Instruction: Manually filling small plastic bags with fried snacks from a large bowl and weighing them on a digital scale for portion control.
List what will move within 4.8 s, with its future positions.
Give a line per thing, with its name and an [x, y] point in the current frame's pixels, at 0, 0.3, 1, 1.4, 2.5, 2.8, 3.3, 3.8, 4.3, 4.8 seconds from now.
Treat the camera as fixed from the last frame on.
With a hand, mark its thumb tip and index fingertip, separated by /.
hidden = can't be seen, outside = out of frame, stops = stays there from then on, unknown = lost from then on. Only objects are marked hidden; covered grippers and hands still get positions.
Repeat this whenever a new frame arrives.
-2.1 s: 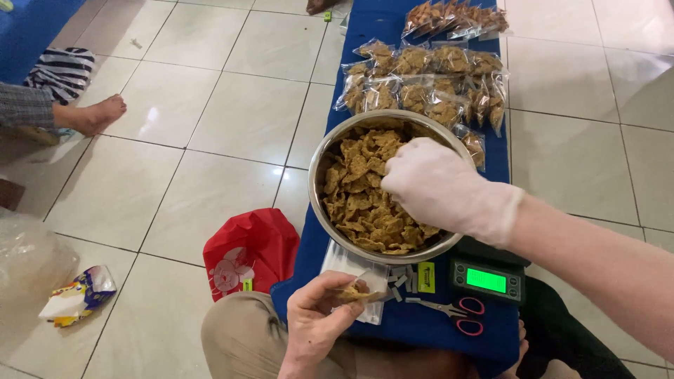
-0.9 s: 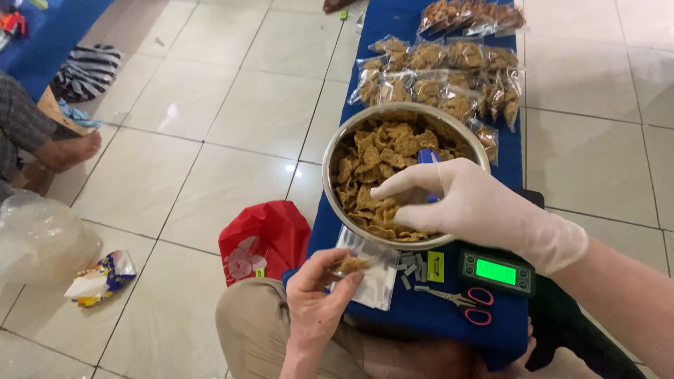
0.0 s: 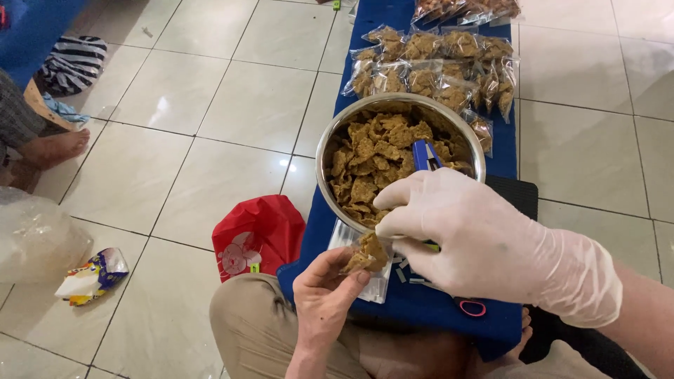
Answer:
small clear plastic snack bag: [360, 263] [363, 266] [360, 266] [365, 266] [366, 274] [370, 274] [378, 284] [382, 297] [372, 297] [373, 292]
left hand: [364, 277]/[354, 253] [371, 282]/[360, 254] [373, 279]/[360, 256] [373, 279]/[360, 255] [383, 295]/[368, 255] [377, 294]/[371, 257] [385, 301]/[381, 269] [392, 315]/[393, 282] [381, 304]/[380, 275] [390, 315]/[378, 267]
right hand: [401, 249]/[388, 241] [389, 260]/[378, 251] [405, 275]/[385, 269] [403, 267]/[375, 254] [383, 277]/[373, 267] [392, 282]/[384, 270] [403, 276]/[385, 283] [390, 292]/[389, 294] [408, 291]/[387, 283] [391, 280]/[389, 274]

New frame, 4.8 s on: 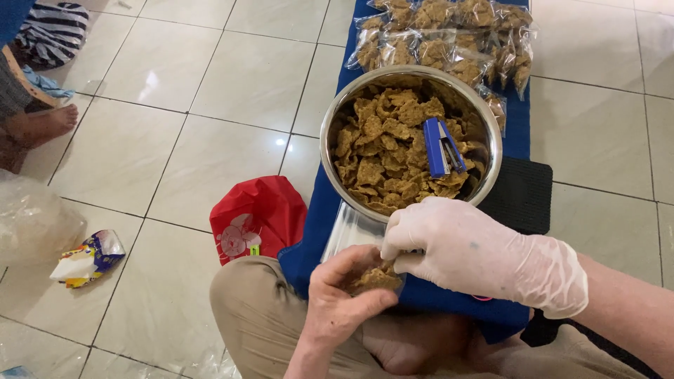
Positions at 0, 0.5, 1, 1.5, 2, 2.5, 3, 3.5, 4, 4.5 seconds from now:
small clear plastic snack bag: [377, 280] [375, 281] [359, 273] [340, 261] [339, 260] [341, 257] [341, 259] [344, 258] [352, 257] [367, 268]
fried snack piece: hidden hidden hidden hidden hidden hidden hidden [367, 167] [369, 242] hidden
left hand: [395, 303]/[382, 254] [391, 294]/[389, 270] [376, 289]/[372, 263] [351, 275]/[347, 252] [350, 274]/[345, 248] [348, 271]/[340, 245] [350, 273]/[342, 249] [352, 270]/[349, 238] [361, 268]/[351, 236] [371, 287]/[375, 256]
right hand: [397, 268]/[395, 262] [392, 275]/[394, 271] [388, 245]/[375, 245] [404, 138]/[406, 135] [401, 136]/[409, 140] [413, 128]/[418, 130] [406, 127]/[410, 126] [392, 161]/[379, 166] [389, 232]/[400, 238] [374, 246]/[365, 248]

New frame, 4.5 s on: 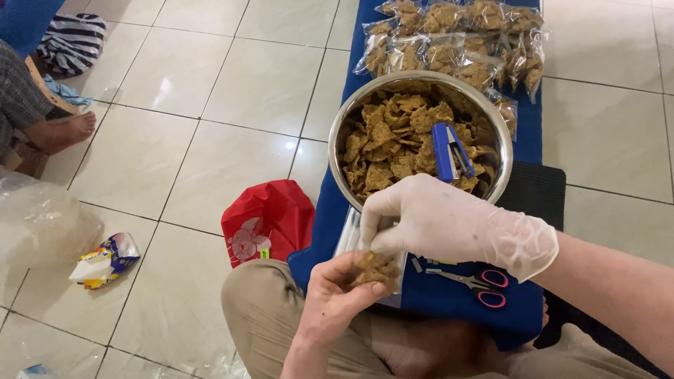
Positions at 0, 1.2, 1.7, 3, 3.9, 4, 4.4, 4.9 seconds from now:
small clear plastic snack bag: [376, 272] [372, 273] [353, 258] [369, 260] [371, 271] [368, 272] [367, 275] [361, 259]
left hand: [379, 291]/[384, 260] [386, 288]/[385, 257] [370, 274]/[365, 245] [344, 253]/[354, 238] [357, 260]/[351, 246] [347, 257]/[344, 251] [345, 250]/[344, 249] [371, 269]/[363, 239]
right hand: [383, 250]/[373, 252] [387, 278]/[381, 273] [379, 262]/[376, 223] [378, 252]/[372, 252] [381, 249]/[372, 249] [380, 251]/[369, 251] [377, 251]/[369, 253] [374, 239]/[368, 244]

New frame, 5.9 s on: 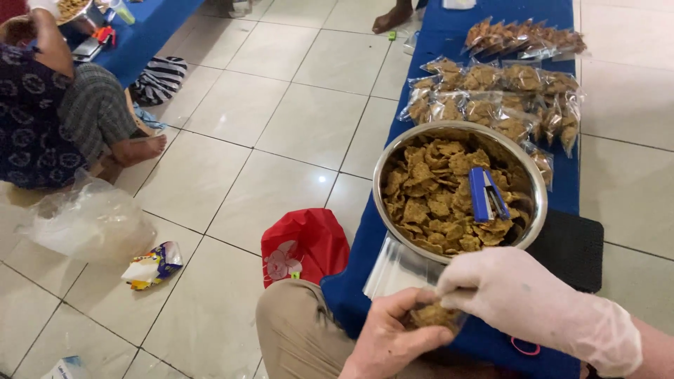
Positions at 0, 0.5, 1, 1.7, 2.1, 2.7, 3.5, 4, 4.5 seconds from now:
small clear plastic snack bag: [434, 314] outside [568, 246] [562, 246] [562, 246] [562, 246] [613, 247] [516, 325] [477, 287]
left hand: [448, 339]/[447, 304] [286, 284]/[286, 270] [302, 270]/[286, 270] [307, 280]/[292, 287] [278, 282]/[273, 284] [294, 282]/[288, 285] [294, 271]/[289, 274] [516, 363]/[508, 282] [480, 315]/[464, 269]
right hand: [451, 305]/[447, 301] outside [612, 253]/[602, 251] [644, 282]/[643, 301] [603, 370]/[613, 375] [653, 265]/[629, 272] [652, 251]/[645, 257] [569, 330]/[559, 328] [504, 285]/[485, 257]

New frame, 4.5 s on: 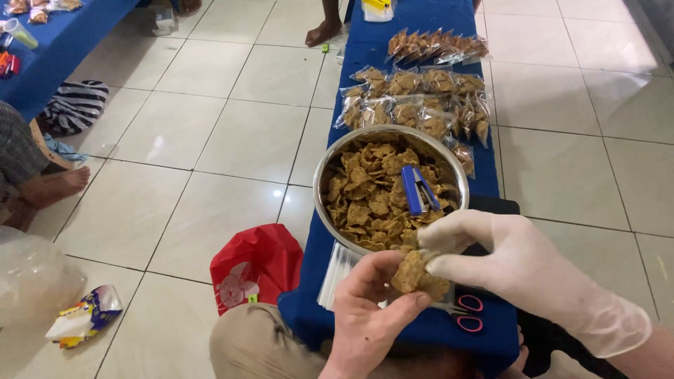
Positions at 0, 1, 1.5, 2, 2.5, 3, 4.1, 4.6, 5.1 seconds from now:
small clear plastic snack bag: [419, 275] [395, 295] [398, 300] [392, 299] [394, 310] [393, 307] [381, 298] [383, 297] [389, 308]
left hand: [425, 301]/[408, 260] [360, 280]/[357, 274] [384, 284]/[381, 276] [380, 277]/[380, 268] [365, 278]/[372, 272] [372, 281]/[369, 267] [351, 278]/[354, 264] [354, 280]/[354, 265] [350, 295]/[349, 292]
right hand: [443, 269]/[426, 246] [414, 270]/[407, 272] [413, 276]/[403, 272] [414, 281]/[401, 261] [405, 280]/[393, 277] [403, 274]/[390, 274] [394, 281]/[378, 242] [395, 273]/[381, 263] [399, 280]/[386, 274]

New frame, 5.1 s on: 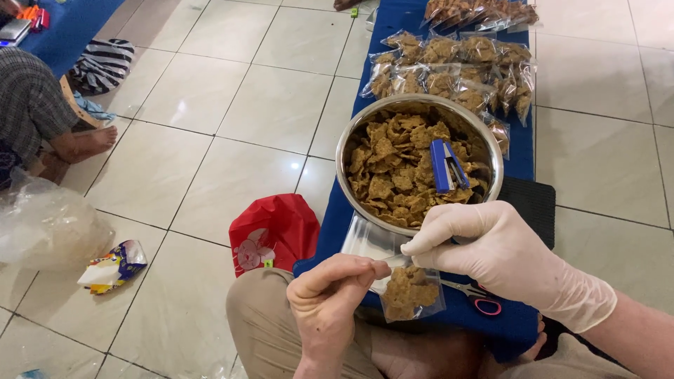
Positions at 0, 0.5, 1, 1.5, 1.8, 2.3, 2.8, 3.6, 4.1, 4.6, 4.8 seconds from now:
small clear plastic snack bag: [411, 292] [417, 298] [421, 299] [412, 297] [408, 292] [410, 295] [408, 294] [411, 246] [424, 231] stops
left hand: [368, 277]/[369, 274] [367, 278]/[370, 275] [368, 281]/[372, 275] [366, 278]/[374, 268] [386, 274]/[382, 264] [372, 279]/[375, 280] [371, 280]/[372, 282] [391, 232]/[388, 207] [405, 209]/[407, 197] [397, 209]/[404, 208] [396, 213]/[403, 212]
right hand: [422, 264]/[409, 258] [427, 261]/[418, 267] [436, 259]/[420, 263] [421, 274]/[411, 270] [417, 272]/[407, 264] [430, 272]/[416, 273] [427, 271]/[411, 260] [446, 225]/[419, 207] [442, 204]/[421, 195] [450, 212]/[428, 205] [448, 215]/[428, 211]

